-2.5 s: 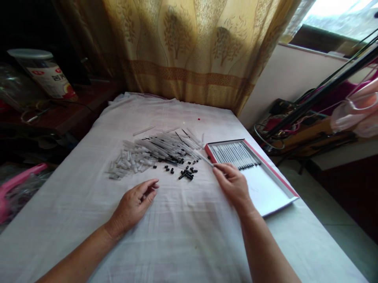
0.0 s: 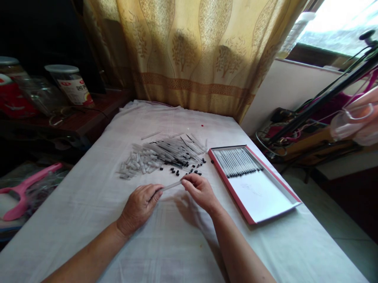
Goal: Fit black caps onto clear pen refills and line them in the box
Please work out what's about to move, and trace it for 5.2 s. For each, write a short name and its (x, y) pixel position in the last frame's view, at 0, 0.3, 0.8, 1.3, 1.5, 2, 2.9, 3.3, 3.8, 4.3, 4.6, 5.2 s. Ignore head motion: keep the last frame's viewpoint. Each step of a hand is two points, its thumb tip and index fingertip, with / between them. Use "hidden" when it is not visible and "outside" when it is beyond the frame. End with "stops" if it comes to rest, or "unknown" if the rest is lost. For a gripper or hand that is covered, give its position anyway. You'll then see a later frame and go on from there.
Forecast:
clear pen barrel: (171, 186) (167, 185) (166, 187) (166, 187) (165, 184) (161, 182) (167, 186) (166, 186) (164, 184) (167, 186) (169, 188) (170, 188)
thin black ink refill: hidden hidden hidden (183, 161) (186, 162) (192, 177) (183, 183) (168, 185) hidden hidden hidden hidden
small black end cap: hidden hidden hidden hidden hidden hidden hidden hidden (186, 179) (186, 185) (185, 186) (183, 187)
left hand: (161, 193)/(164, 188) (159, 189)/(161, 187) (160, 191)/(162, 188) (160, 191)/(162, 188) (157, 188)/(159, 184) (153, 185)/(155, 181) (159, 191)/(161, 187) (160, 192)/(163, 186) (157, 188)/(159, 185) (159, 191)/(161, 187) (161, 192)/(162, 189) (161, 193)/(164, 189)
right hand: (183, 180)/(181, 183) (192, 168)/(190, 168) (191, 170)/(189, 171) (190, 169)/(190, 170) (196, 168)/(194, 168) (211, 172)/(209, 173) (193, 180)/(189, 179) (176, 193)/(174, 174) (187, 183)/(184, 179) (186, 188)/(183, 185) (186, 190)/(182, 186) (184, 190)/(180, 187)

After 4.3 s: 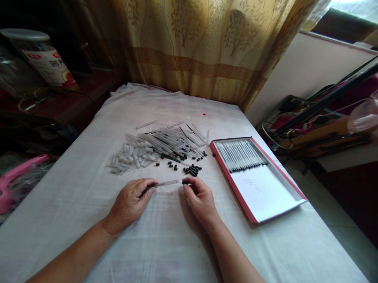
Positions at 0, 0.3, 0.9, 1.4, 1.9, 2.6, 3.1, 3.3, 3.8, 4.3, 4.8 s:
clear pen barrel: (163, 183) (166, 185) (166, 186) (167, 190) (167, 188) stops
small black end cap: (185, 182) (183, 183) (182, 184) (181, 190) (182, 187) (188, 183) (186, 183) (185, 184) stops
right hand: (185, 185)/(181, 182) (184, 187)/(180, 183) (183, 187)/(178, 184) (182, 185)/(183, 199) (183, 188)/(180, 188) (188, 185)/(185, 182) (187, 185)/(184, 182) stops

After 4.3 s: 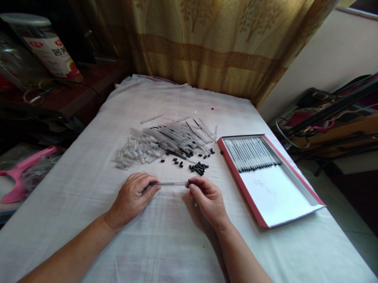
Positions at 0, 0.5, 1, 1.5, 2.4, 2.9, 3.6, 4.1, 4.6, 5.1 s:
clear pen barrel: (170, 183) (171, 184) (176, 185) (185, 187) (187, 184) (192, 179) (184, 174) (176, 179) (175, 190) (177, 187)
small black end cap: (188, 183) (189, 183) (194, 184) (199, 182) (202, 182) (206, 180) (205, 183) (202, 185) hidden hidden
clear pen cap: hidden hidden hidden hidden (140, 164) (150, 172) (155, 176) (161, 184) (165, 195) (165, 189)
left hand: (160, 186)/(159, 184) (159, 185)/(158, 183) (147, 174)/(151, 171) (138, 166)/(143, 162) (140, 167)/(141, 161) (148, 175)/(154, 171) (151, 180)/(156, 175) (157, 185)/(162, 182) (164, 196)/(168, 193) (163, 190)/(167, 186)
right hand: (190, 185)/(188, 182) (190, 185)/(189, 182) (189, 185)/(186, 183) (193, 182)/(191, 180) (197, 180)/(194, 178) (201, 179)/(197, 177) (200, 182)/(196, 181) (196, 185)/(192, 184) (186, 197)/(181, 201) (185, 195)/(180, 197)

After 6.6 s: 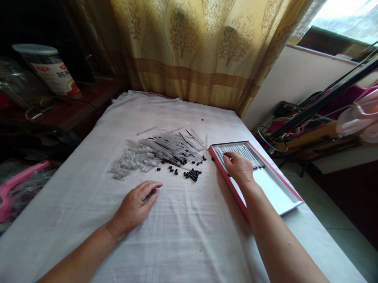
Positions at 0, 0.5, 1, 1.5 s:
clear pen barrel: hidden (185, 151) (201, 154) (166, 184)
left hand: (156, 193)/(162, 186) (157, 193)/(163, 186) (157, 193)/(162, 187) (154, 192)/(157, 179)
right hand: (224, 156)/(222, 156) (188, 155)/(189, 155) (210, 158)/(208, 158) (182, 181)/(179, 184)

